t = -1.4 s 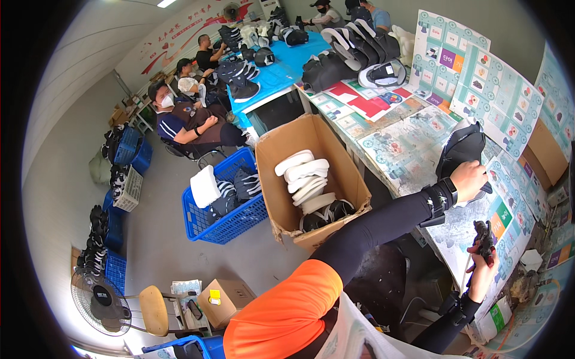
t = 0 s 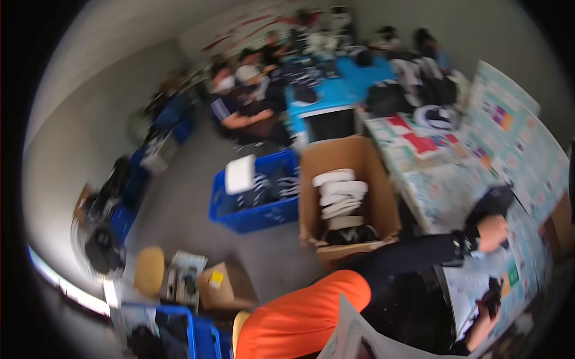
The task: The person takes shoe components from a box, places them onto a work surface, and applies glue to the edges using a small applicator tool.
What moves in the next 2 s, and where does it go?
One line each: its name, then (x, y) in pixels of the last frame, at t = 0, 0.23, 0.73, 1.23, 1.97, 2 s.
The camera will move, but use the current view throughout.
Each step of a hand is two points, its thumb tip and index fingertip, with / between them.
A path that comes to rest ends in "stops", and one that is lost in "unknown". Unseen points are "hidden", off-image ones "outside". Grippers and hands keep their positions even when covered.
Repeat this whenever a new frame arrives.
black glue applicator gun: (491, 297) (488, 277) (505, 320) (508, 314) (501, 318) (500, 318)
black shoe upper: (491, 206) (472, 195) (468, 189) stops
right hand: (473, 294)/(478, 285) (476, 288)/(484, 276) (517, 317)/(522, 305) (515, 313)/(519, 303) (510, 312)/(513, 300) (509, 312)/(512, 300)

